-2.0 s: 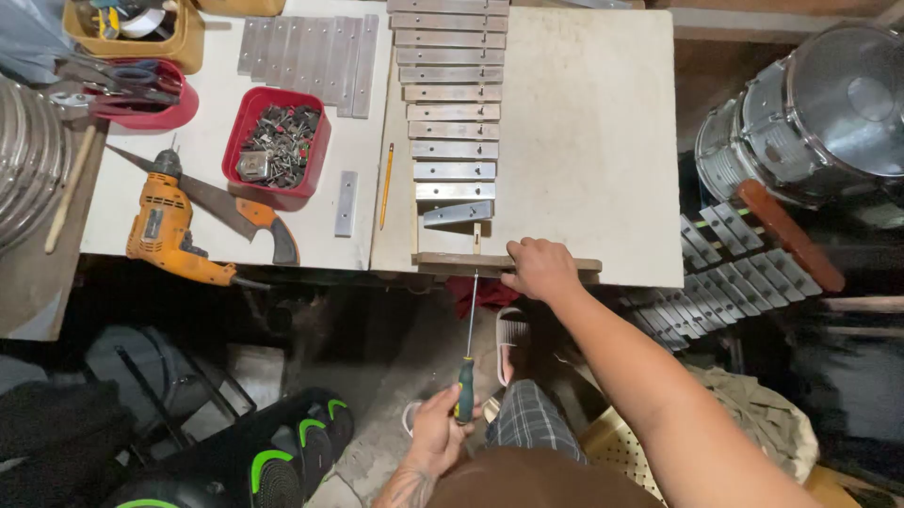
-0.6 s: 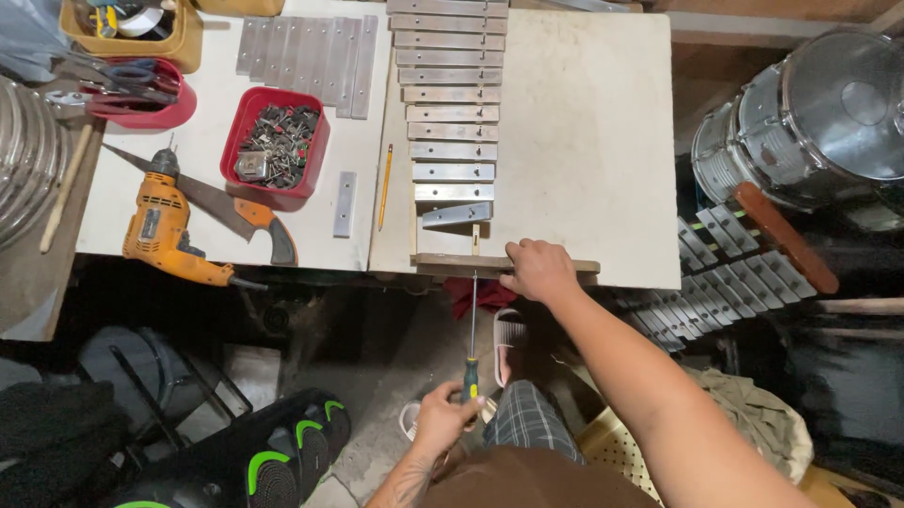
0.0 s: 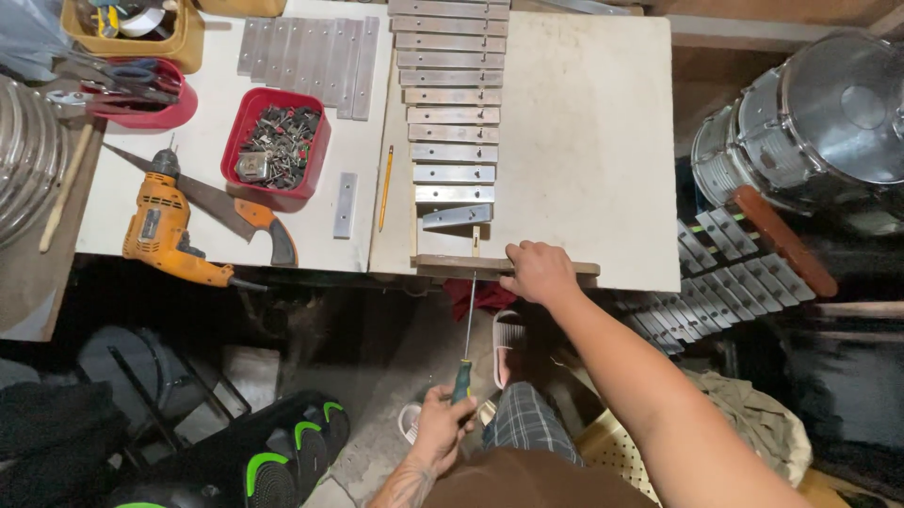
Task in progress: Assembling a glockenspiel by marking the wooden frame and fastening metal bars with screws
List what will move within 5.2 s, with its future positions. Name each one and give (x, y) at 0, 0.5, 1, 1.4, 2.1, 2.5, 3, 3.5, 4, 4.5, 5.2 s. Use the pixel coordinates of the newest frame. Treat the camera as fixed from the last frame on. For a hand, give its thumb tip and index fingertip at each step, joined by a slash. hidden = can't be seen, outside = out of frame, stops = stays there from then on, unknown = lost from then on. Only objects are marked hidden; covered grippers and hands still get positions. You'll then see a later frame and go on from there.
green and yellow screwdriver: (465, 364) (461, 361) (465, 363) (458, 364) (431, 380) (351, 329) (323, 219) (315, 222) stops
brown wooden plank with screws: (503, 265) (503, 265) (503, 265) (503, 265) (503, 272) (532, 288) (580, 238) (572, 233) (584, 251) stops
yellow pencil: (386, 189) (386, 189) (386, 189) (386, 189) (386, 189) (386, 189) (386, 189) (382, 176) (455, 331) (446, 332) (442, 329)
left hand: (474, 400)/(455, 390) (468, 394)/(451, 390) (472, 394)/(461, 390) (441, 379)/(455, 401) (418, 394)/(433, 413) (367, 363)/(349, 347) (331, 254)/(309, 235) (381, 209)/(370, 208) (469, 300)/(468, 299) (464, 300)/(465, 295) (461, 302)/(466, 293)
right hand: (503, 279)/(518, 261) (503, 279)/(518, 263) (503, 279)/(518, 262) (503, 279)/(517, 263) (505, 286)/(515, 273) (534, 305)/(555, 291) (573, 256)/(604, 249) (575, 239)/(593, 224) (614, 231)/(616, 220) (682, 240)/(683, 255) (462, 245)/(487, 253)

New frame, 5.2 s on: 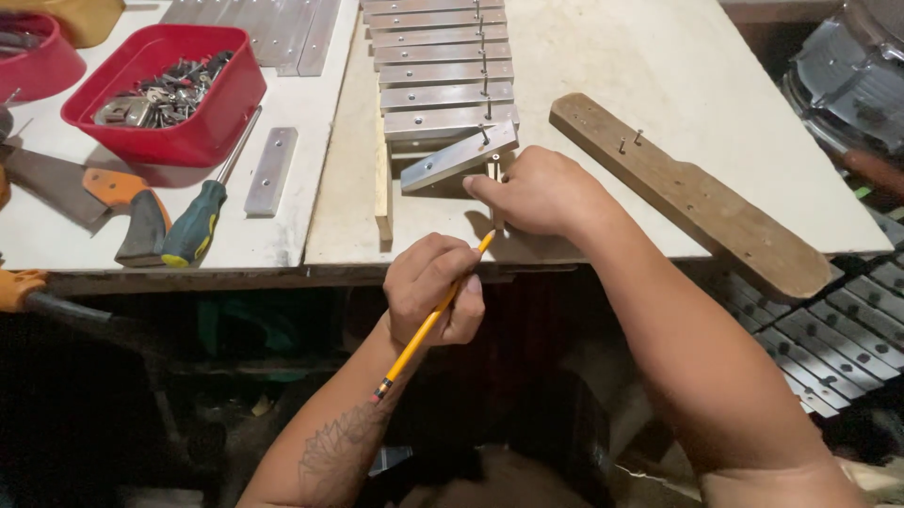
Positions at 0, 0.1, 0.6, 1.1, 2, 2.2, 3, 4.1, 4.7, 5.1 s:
yellow pencil: (434, 316) (434, 316) (437, 308) (487, 324) (487, 318) (487, 318) (498, 325) (482, 313) (497, 314) (482, 307)
left hand: (473, 276)/(481, 257) (474, 277)/(481, 258) (476, 264)/(480, 252) (496, 274)/(500, 267) (494, 268)/(498, 259) (495, 269)/(500, 260) (501, 279)/(507, 263) (493, 255)/(495, 250) (499, 250)/(500, 245) (506, 236)/(485, 241)

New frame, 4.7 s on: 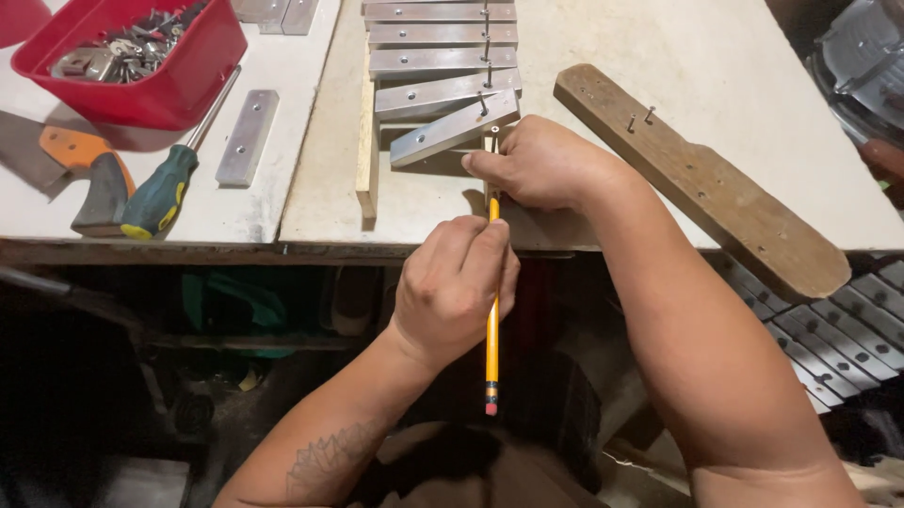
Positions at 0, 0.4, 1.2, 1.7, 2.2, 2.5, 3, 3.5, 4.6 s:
brown wooden plank with screws: (698, 178) (698, 178) (698, 178) (698, 178) (698, 178) (698, 178) (697, 177) (730, 162) (284, 157)
yellow pencil: (493, 303) (476, 294) (464, 301) (426, 347) (198, 66) (242, 89) (239, 81) (227, 122) (227, 122)
left hand: (498, 233)/(500, 227) (507, 218)/(483, 222) (490, 229)/(490, 225) (487, 270)/(470, 258) (185, 128)/(191, 121) (216, 111)/(208, 108) (238, 97)/(217, 104) (42, 15)/(44, 46) (36, 457)/(32, 464)
right hand: (471, 169)/(515, 199) (466, 173)/(518, 204) (470, 169)/(517, 199) (473, 167)/(509, 198) (462, 156)/(522, 209) (658, 142)/(680, 164) (671, 208)/(720, 148) (722, 243)/(764, 189) (319, 460)/(460, 262)

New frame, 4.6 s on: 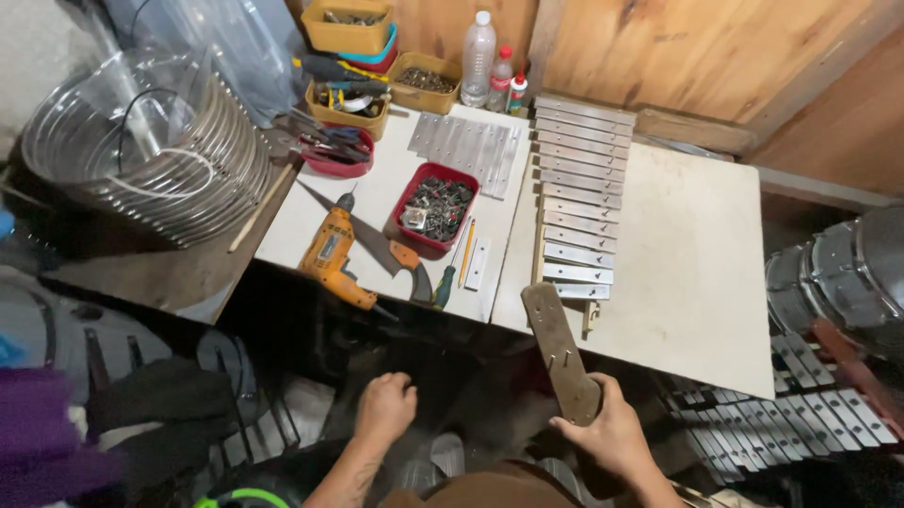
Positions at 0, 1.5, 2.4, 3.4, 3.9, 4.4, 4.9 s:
green and yellow screwdriver: (451, 268) (451, 268) (450, 268) (645, 256) (680, 246) (670, 248) (626, 259)
brown wooden plank with screws: (564, 360) (508, 376) (638, 402) (787, 224) (821, 227) (826, 234) (794, 254)
left hand: (412, 390)/(405, 392) (477, 383)/(480, 375) (451, 286)/(450, 284) (620, 282)/(625, 260) (656, 264)/(663, 244) (648, 250)/(628, 242) (594, 250)/(586, 244)
right hand: (555, 423)/(587, 380) (515, 432)/(535, 397) (627, 433)/(643, 385) (745, 244)/(743, 211) (774, 246)/(772, 217) (780, 256)/(775, 222) (749, 277)/(747, 240)

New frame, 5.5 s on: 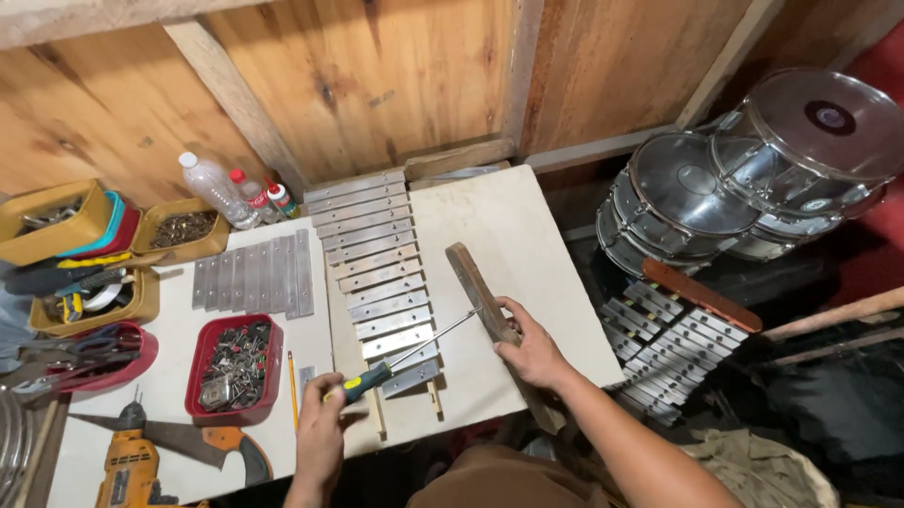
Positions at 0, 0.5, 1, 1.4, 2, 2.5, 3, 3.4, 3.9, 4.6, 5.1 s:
green and yellow screwdriver: (387, 368) (436, 326) (464, 310) (453, 309) (448, 313) (457, 313) (483, 316) (513, 335) (512, 269) stops
brown wooden plank with screws: (501, 334) (529, 294) (537, 276) (528, 270) (523, 278) (530, 277) (540, 271) (559, 278) (534, 303) (519, 315) (525, 317)
left hand: (335, 390)/(341, 378) (388, 369)/(377, 354) (397, 353)/(391, 350) (385, 352)/(388, 351) (396, 368)/(382, 359) (380, 355)/(397, 358) (417, 363)/(435, 365) (491, 370)/(479, 380) (512, 296)/(501, 289) (477, 300)/(494, 314) (491, 302)/(493, 310)
right hand: (500, 346)/(492, 302) (531, 307)/(515, 269) (541, 288)/(522, 251) (531, 282)/(514, 245) (526, 290)/(507, 254) (534, 290)/(517, 254) (539, 283)/(528, 244) (555, 287)/(544, 249) (533, 318)/(521, 275) (517, 329)/(506, 287) (522, 329)/(513, 288)

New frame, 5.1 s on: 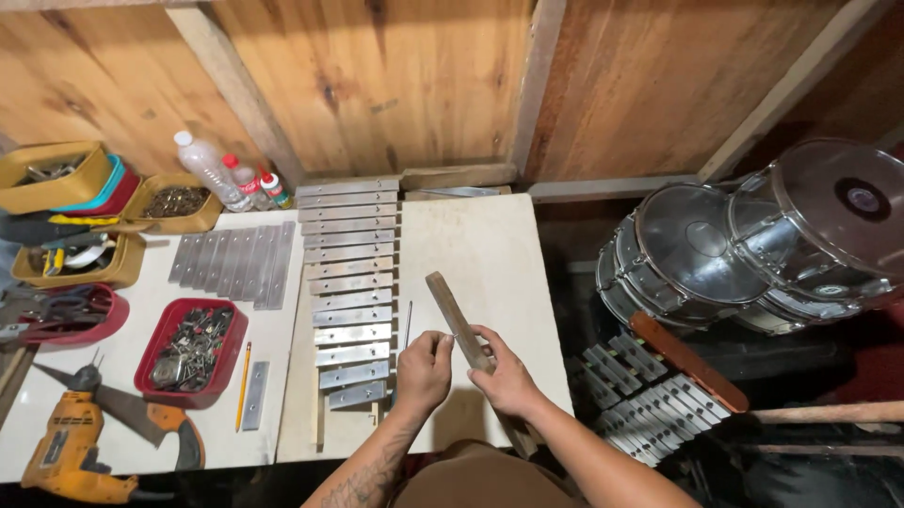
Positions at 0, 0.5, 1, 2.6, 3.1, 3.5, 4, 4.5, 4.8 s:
brown wooden plank with screws: (477, 360) (475, 354) (455, 354) hidden hidden hidden (418, 304) (370, 352) (349, 373)
left hand: (446, 336)/(449, 345) (445, 329)/(442, 335) (415, 326)/(429, 349) unknown
right hand: (470, 372)/(472, 326) (467, 369)/(468, 323) (452, 367)/(445, 325) outside outside (539, 73)/(544, 58) (410, 310)/(410, 274) (369, 369)/(355, 320) (351, 396)/(335, 345)

